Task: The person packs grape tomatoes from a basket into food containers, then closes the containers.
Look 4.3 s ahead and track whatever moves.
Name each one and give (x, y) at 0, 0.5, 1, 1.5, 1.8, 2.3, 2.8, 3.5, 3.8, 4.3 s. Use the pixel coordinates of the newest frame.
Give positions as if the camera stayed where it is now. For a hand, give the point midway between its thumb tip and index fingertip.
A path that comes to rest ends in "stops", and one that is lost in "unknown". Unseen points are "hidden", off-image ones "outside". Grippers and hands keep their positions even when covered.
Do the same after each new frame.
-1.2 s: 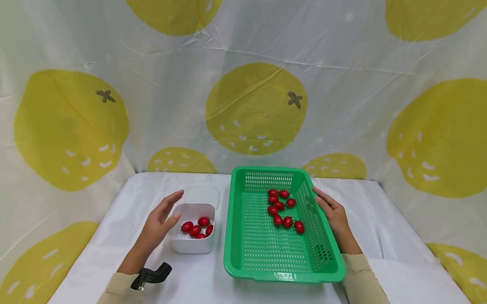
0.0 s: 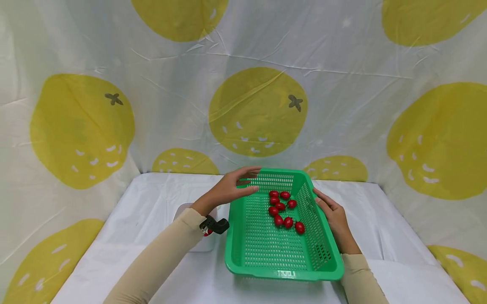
red grape tomato: (273, 212) (273, 212) (273, 212) (273, 212) (273, 212) (273, 212) (275, 214) (274, 213) (278, 210) (286, 205)
left hand: (264, 178) (288, 184) (301, 192) (297, 196) (291, 202) (284, 208) (281, 215) (281, 215) (285, 210) (294, 205)

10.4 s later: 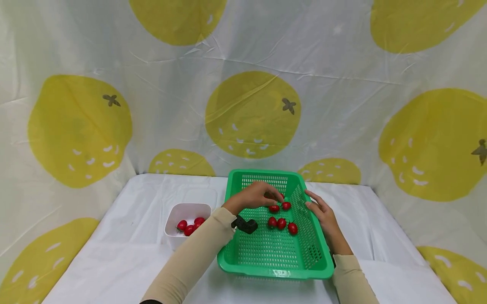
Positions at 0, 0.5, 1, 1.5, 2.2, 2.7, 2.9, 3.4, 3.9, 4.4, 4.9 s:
left hand: (285, 205) (287, 211) (283, 215) (280, 219) (280, 230) (280, 231) (280, 231) (282, 230) (284, 225) stops

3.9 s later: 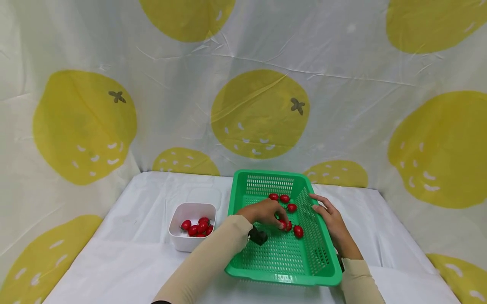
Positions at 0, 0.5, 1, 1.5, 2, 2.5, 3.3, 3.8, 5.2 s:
red grape tomato: (282, 224) (284, 222) (285, 223) (287, 218) (288, 210) (280, 207) (259, 201) (245, 197) (196, 205)
left hand: (290, 228) (292, 227) (293, 226) (295, 220) (297, 212) (288, 209) (267, 201) (253, 198) (203, 207)

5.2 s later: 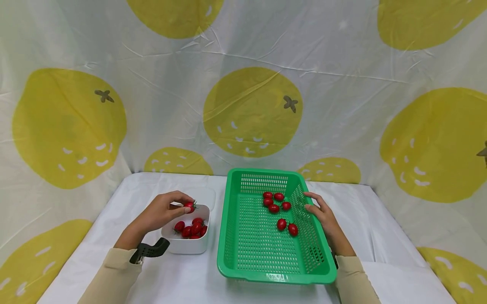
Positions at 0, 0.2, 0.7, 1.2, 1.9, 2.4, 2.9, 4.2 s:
red grape tomato: (189, 207) (188, 207) (187, 210) (187, 210) (186, 222) stops
left hand: (197, 208) (195, 209) (194, 212) (193, 212) (196, 210) (205, 204) (221, 195) (280, 186)

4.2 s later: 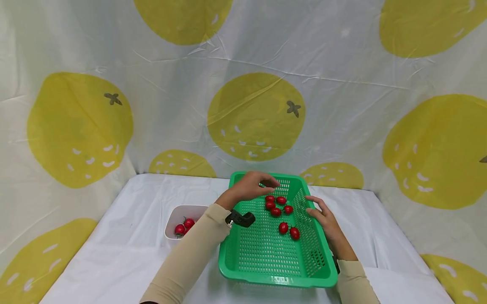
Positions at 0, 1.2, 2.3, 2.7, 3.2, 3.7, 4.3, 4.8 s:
red grape tomato: (283, 228) (283, 228) (283, 228) (284, 228) (284, 229) (283, 231) (283, 225) (284, 216)
left hand: (282, 190) (298, 212) (295, 224) (293, 228) (292, 231) (292, 234) (290, 227) (292, 218)

